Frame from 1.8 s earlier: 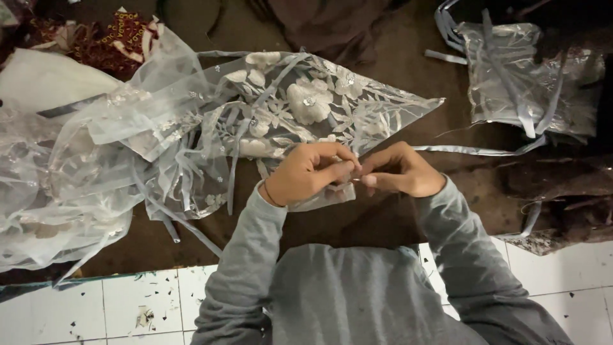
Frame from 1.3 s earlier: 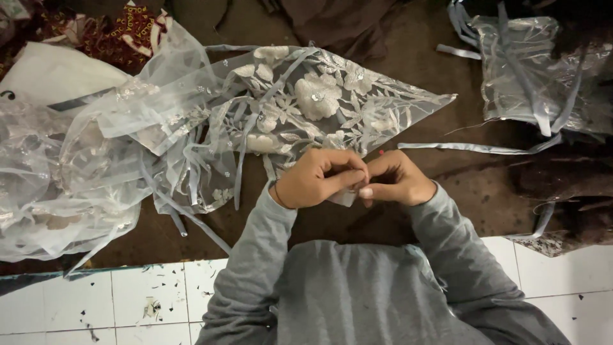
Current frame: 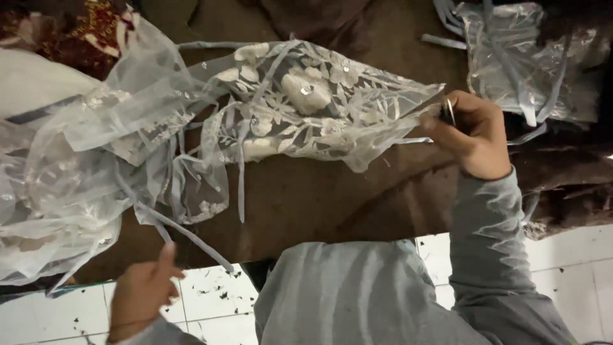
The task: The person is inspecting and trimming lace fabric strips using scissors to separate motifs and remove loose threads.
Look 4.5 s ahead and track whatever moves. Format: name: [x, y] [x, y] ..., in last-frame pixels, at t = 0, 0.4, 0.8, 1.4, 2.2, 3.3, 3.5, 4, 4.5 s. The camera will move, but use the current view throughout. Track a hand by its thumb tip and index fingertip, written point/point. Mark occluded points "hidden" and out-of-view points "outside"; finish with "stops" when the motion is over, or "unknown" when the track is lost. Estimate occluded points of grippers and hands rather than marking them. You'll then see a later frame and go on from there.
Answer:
sheer floral embroidered lace piece with ribbon ties: [297, 113] [297, 113] [305, 105] [299, 116] [300, 118] [301, 120] [300, 120] [300, 122] [297, 125]
small black thread snips: [447, 113] [458, 128] [445, 56] [402, 138] [392, 136] [375, 190] [375, 188] [388, 192] [394, 224]
left hand: [177, 239]/[193, 273] [368, 179]/[346, 164] [289, 126]/[286, 131] [327, 168]/[321, 141] [335, 177]/[336, 157] [340, 188]/[343, 164] [340, 188]/[343, 166] [342, 194]/[342, 171] [328, 225]/[327, 213]
right hand: [421, 118]/[435, 125] [424, 136]/[446, 147] [412, 76]/[417, 82] [379, 144]/[380, 121] [397, 132]/[382, 117] [350, 190]/[355, 185] [349, 189]/[355, 187] [348, 214]/[356, 168] [382, 232]/[373, 219]

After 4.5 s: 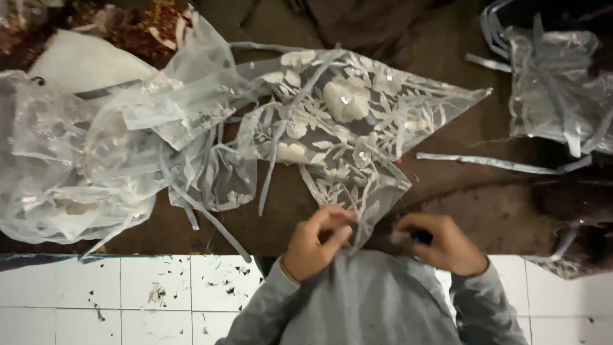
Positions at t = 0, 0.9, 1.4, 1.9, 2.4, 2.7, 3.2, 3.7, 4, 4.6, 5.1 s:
sheer floral embroidered lace piece with ribbon ties: [330, 127] [332, 126] [332, 129] [335, 133] [339, 122] [331, 132] [336, 139] [341, 136] [343, 138] [328, 148] [336, 162]
small black thread snips: [416, 235] [419, 169] [419, 173] [425, 177] [482, 137] [434, 140] [481, 137] [445, 178] [480, 154] [511, 183] [555, 184]
left hand: [349, 227]/[350, 215] [344, 170]/[333, 149] [327, 154]/[327, 155] [223, 219]/[229, 237] [349, 163]/[344, 132] [345, 171]/[323, 130] [288, 181]/[257, 155] [224, 164]/[229, 154] [256, 163]/[214, 126] [204, 189]/[203, 192] [215, 218]/[218, 206]
right hand: [402, 242]/[394, 228] [410, 175]/[412, 145] [411, 168]/[412, 152] [424, 184]/[419, 155] [459, 128]/[478, 99] [429, 150]/[432, 122] [450, 128]/[490, 97] [440, 185]/[435, 161] [463, 160]/[477, 130] [492, 171]/[488, 174] [548, 157]/[548, 149]

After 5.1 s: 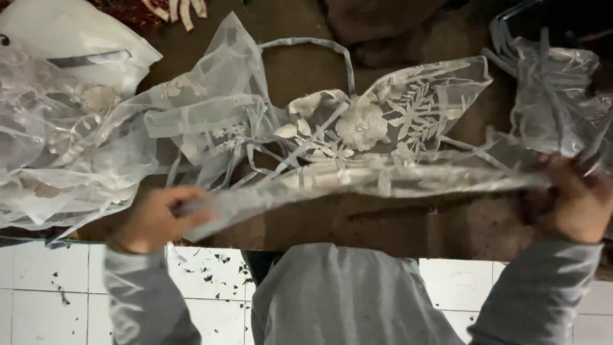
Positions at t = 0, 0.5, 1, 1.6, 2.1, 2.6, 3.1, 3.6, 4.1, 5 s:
sheer floral embroidered lace piece with ribbon ties: [340, 158] [338, 122] [339, 116] [342, 120] [343, 137] stops
small black thread snips: [548, 196] [522, 112] [424, 142] [417, 154] [404, 182] [396, 187] [392, 185] stops
left hand: [211, 209]/[213, 196] [211, 116]/[194, 106] [344, 151]/[330, 137] [346, 139]/[346, 141] [350, 169]/[352, 168] [361, 181]/[361, 174] [363, 182]/[362, 174] [361, 181]/[360, 174] stops
right hand: [544, 170]/[545, 162] [513, 101]/[523, 96] [420, 127]/[417, 116] [404, 147]/[412, 122] [382, 181]/[396, 160] [377, 188]/[387, 167] [375, 190]/[379, 166] [372, 192]/[379, 169] [373, 191]/[380, 168] [377, 187]/[380, 168]

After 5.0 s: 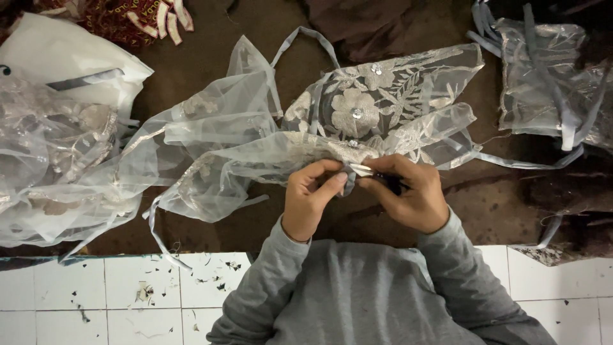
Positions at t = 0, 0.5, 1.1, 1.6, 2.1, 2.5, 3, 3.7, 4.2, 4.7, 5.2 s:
small black thread snips: [377, 176] hidden hidden [380, 177] [374, 177] [375, 177] [367, 177] [395, 170] [377, 142] [381, 177] [368, 167]
left hand: [346, 174]/[346, 173] [340, 169]/[340, 165] [337, 164]/[341, 162] [341, 174]/[344, 173] [346, 176]/[348, 175] [345, 178]/[346, 176] [341, 182]/[341, 175] [345, 183]/[341, 170] [326, 170]/[330, 168] [329, 177]/[335, 179] [299, 166]/[303, 172]

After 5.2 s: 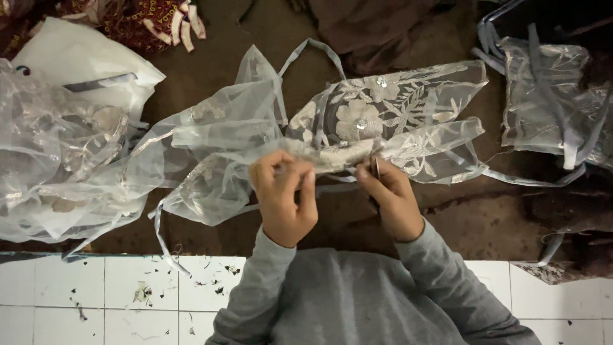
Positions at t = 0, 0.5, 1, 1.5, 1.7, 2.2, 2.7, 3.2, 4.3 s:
sheer floral embroidered lace piece with ribbon ties: [335, 144] [340, 140] [336, 141] [336, 146] [335, 147] [334, 146] [333, 143] [348, 177] [338, 189]
small black thread snips: [375, 174] [391, 159] [399, 198] [389, 202] [388, 201] [385, 202] [384, 198] hidden [399, 150]
left hand: [308, 171]/[312, 176] [344, 151]/[349, 150] [356, 159]/[359, 158] [367, 170]/[374, 171] [367, 173]/[373, 172] [362, 167]/[368, 168] [353, 160]/[362, 162] [272, 235]/[259, 244] [322, 144]/[326, 122]
right hand: [362, 167]/[362, 179] [367, 153]/[364, 142] [375, 202]/[378, 182] [373, 214]/[370, 206] [369, 212]/[367, 205] [368, 215]/[365, 201] [358, 231]/[353, 188] [430, 239]/[420, 237] [374, 151]/[389, 131]

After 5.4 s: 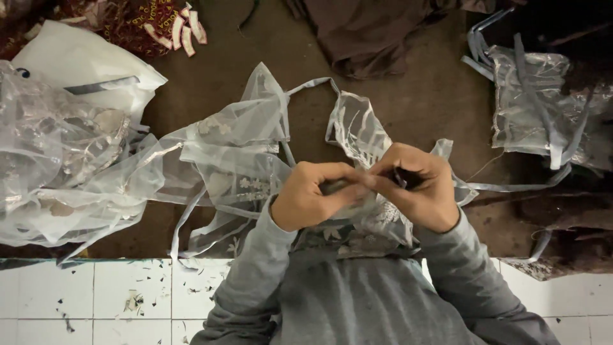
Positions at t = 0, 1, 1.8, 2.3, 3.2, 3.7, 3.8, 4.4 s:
sheer floral embroidered lace piece with ribbon ties: [354, 206] [362, 193] [370, 194] [366, 198] [355, 208] [361, 192] [361, 191] [367, 186]
small black thread snips: [402, 178] [409, 218] [406, 223] [409, 218] [391, 211] [406, 216] [407, 219] [401, 229]
left hand: [365, 185]/[370, 181] [378, 206]/[381, 209] [393, 209]/[402, 213] [385, 209]/[389, 217] [366, 186]/[372, 191] [345, 180]/[348, 189] [342, 178]/[348, 190] [370, 199]/[370, 181]
right hand: [363, 177]/[369, 170] [401, 230]/[394, 213] [392, 244]/[391, 224] [403, 237]/[388, 220] [367, 244]/[369, 205] [390, 187]/[392, 200] [391, 191]/[396, 204] [393, 201]/[392, 213]

